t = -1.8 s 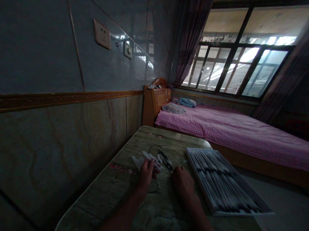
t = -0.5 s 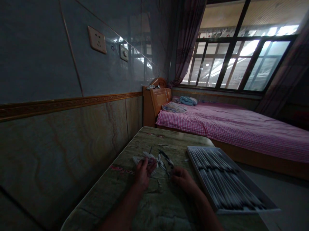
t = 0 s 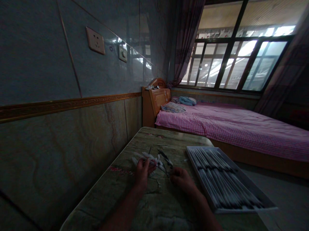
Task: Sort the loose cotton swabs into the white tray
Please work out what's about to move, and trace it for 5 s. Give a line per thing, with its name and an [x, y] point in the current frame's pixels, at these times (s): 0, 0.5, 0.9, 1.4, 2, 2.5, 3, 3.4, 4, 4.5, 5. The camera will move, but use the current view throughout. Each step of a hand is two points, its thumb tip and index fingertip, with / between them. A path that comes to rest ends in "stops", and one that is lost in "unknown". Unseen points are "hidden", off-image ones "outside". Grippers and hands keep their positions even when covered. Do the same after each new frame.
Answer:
translucent white pen barrel: [152, 160] [156, 166] [146, 161] [149, 161] [153, 162] [153, 163] [153, 163] [154, 164] stops
left hand: [150, 157]/[149, 160] [164, 166]/[164, 169] [150, 157]/[149, 158] [154, 159]/[152, 161] [159, 162]/[157, 162] [160, 163]/[158, 163] [161, 164]/[159, 163] [161, 165]/[159, 165] [165, 167]/[162, 167] stops
right hand: [171, 179]/[170, 177] [167, 172]/[173, 174] [177, 166]/[174, 165] [174, 169]/[172, 170] [168, 166]/[167, 163] [169, 166]/[169, 165] [167, 167]/[167, 166] [167, 168]/[166, 169] [169, 171]/[165, 173] stops

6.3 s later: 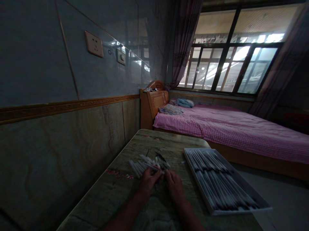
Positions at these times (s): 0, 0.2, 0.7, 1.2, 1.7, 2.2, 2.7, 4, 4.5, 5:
left hand: [163, 170]/[159, 171] [162, 170]/[159, 170] [163, 171]/[160, 171] [163, 171]/[159, 171] [163, 171]/[160, 171] [162, 169]/[159, 167] [144, 159]/[147, 161] [144, 160]/[146, 162] [145, 160]/[147, 164] [140, 161]/[140, 162]
right hand: [166, 170]/[163, 180] [165, 171]/[163, 180] [166, 170]/[163, 181] [166, 169]/[165, 181] [166, 172]/[164, 180] [162, 172]/[164, 181] [213, 182]/[216, 193] [161, 171]/[161, 176] [169, 182]/[168, 180] [174, 184]/[173, 184]

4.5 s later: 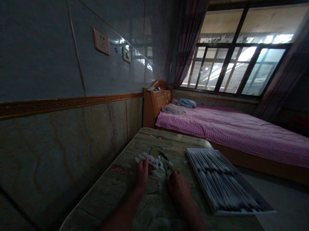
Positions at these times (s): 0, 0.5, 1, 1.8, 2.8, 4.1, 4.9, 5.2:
translucent white pen barrel: hidden hidden [143, 163] [143, 163] [149, 160] [152, 163] [156, 165] [156, 165]
thin dark pen refill: [166, 171] [170, 175] [159, 179] [158, 174] hidden hidden hidden hidden
left hand: [149, 158]/[150, 162] [143, 159]/[143, 160] [138, 158]/[138, 160] [141, 156]/[141, 158] [151, 158]/[150, 159] [159, 163]/[157, 163] [161, 165]/[159, 165] [161, 164]/[159, 165]
right hand: [172, 181]/[171, 179] [176, 183]/[175, 182] [164, 184]/[161, 183] [167, 184]/[164, 184] [172, 171]/[168, 167] [168, 170]/[167, 169] [168, 171]/[167, 177] [169, 170]/[167, 174]

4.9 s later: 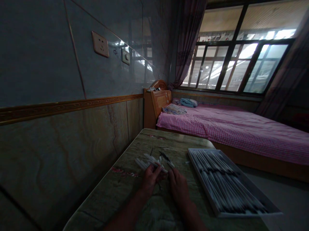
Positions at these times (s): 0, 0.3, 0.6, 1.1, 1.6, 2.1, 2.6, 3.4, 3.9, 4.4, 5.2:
translucent white pen barrel: [157, 166] [157, 166] [159, 167] [159, 166] [171, 158] [169, 159] [167, 159] [165, 161] [159, 163] stops
left hand: [162, 166]/[160, 167] [161, 165]/[160, 166] [162, 165]/[161, 167] [163, 166]/[161, 167] [154, 161]/[152, 161] [162, 170]/[165, 171] [164, 175]/[165, 173] [156, 161]/[155, 157] [149, 156]/[147, 153] [151, 157]/[149, 156] [151, 158]/[148, 157]
right hand: [169, 172]/[168, 178] [170, 171]/[168, 175] [171, 172]/[168, 177] [170, 172]/[169, 179] [179, 166]/[176, 175] [177, 166]/[175, 174] [175, 166]/[172, 174] [173, 168]/[172, 176] [170, 170]/[169, 177] stops

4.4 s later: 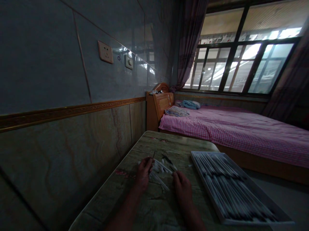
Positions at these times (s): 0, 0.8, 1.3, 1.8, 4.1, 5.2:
translucent white pen barrel: [163, 166] [163, 167] [159, 168] [158, 173] hidden hidden
left hand: [153, 159]/[151, 159] [154, 161]/[151, 160] [151, 158]/[151, 160] [151, 158]/[152, 162] [141, 158]/[144, 160] [156, 162]/[157, 167]
right hand: [174, 173]/[173, 180] [173, 174]/[172, 179] [168, 178]/[166, 178] [165, 179]/[165, 188] [207, 166]/[205, 167] [179, 175]/[177, 176]

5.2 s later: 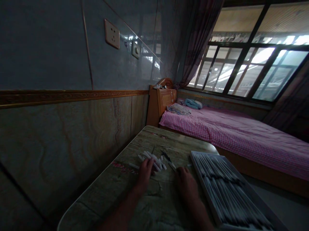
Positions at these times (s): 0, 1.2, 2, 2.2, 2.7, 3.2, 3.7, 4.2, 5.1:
thin dark pen refill: hidden hidden [184, 177] [185, 177] [178, 166] [173, 168] hidden hidden hidden
translucent white pen barrel: [154, 165] [166, 169] [161, 167] [161, 166] [161, 166] [159, 166] [150, 158] [151, 157] [155, 160]
left hand: [156, 158]/[156, 163] [163, 168]/[163, 167] [162, 166]/[159, 165] [161, 165]/[159, 165] [160, 166]/[160, 165] [163, 166]/[162, 167] [148, 158]/[149, 156] [150, 158]/[152, 158] [155, 162]/[156, 161]
right hand: [178, 173]/[175, 174] [176, 174]/[177, 174] [192, 185]/[188, 180] [190, 185]/[187, 182] [186, 165]/[187, 167] [181, 168]/[182, 168] [169, 173]/[164, 171] [165, 167]/[162, 168] [168, 181]/[164, 179]

